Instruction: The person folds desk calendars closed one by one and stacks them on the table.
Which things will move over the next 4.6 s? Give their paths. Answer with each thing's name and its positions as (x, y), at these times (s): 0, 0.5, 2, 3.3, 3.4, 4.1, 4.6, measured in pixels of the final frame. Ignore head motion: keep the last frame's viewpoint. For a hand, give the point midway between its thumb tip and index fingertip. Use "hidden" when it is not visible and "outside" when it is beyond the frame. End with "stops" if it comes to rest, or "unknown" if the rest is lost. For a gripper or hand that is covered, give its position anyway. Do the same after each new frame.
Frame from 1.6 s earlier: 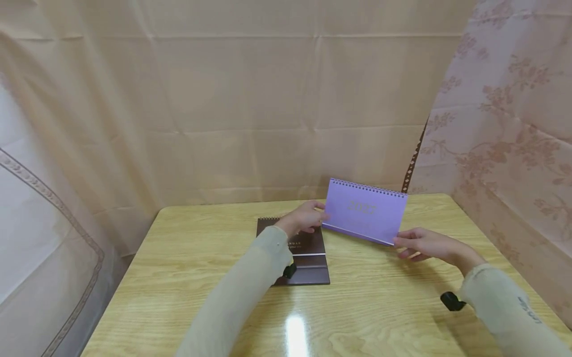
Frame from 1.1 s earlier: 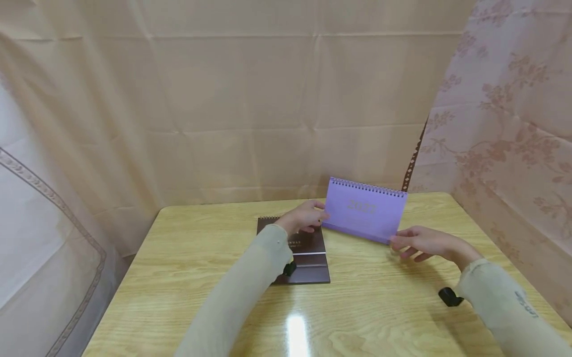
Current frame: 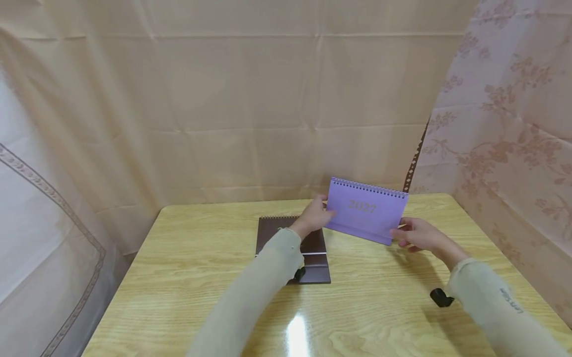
purple desk calendar: (365, 211) (365, 211) (366, 211) (369, 217) (369, 217) (361, 205) (341, 207)
left hand: (332, 203) (332, 204) (333, 206) (330, 229) (330, 229) (326, 225) (306, 232)
right hand: (393, 229) (389, 230) (388, 229) (395, 233) (395, 232) (394, 216) (376, 217)

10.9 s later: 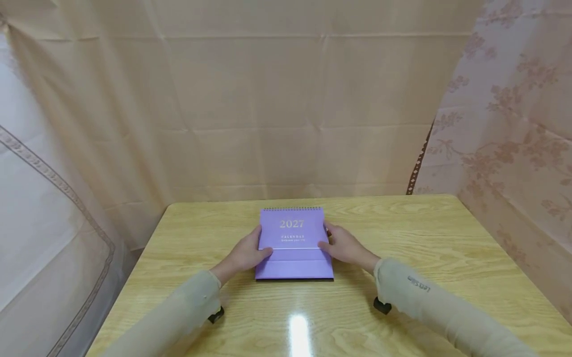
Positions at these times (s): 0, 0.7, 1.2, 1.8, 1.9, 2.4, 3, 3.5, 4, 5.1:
left hand: (267, 236) (269, 239) (273, 239) (273, 240) (273, 240) (274, 245) stops
right hand: (322, 232) (320, 238) (323, 236) (324, 239) (324, 239) (323, 240) (321, 245) stops

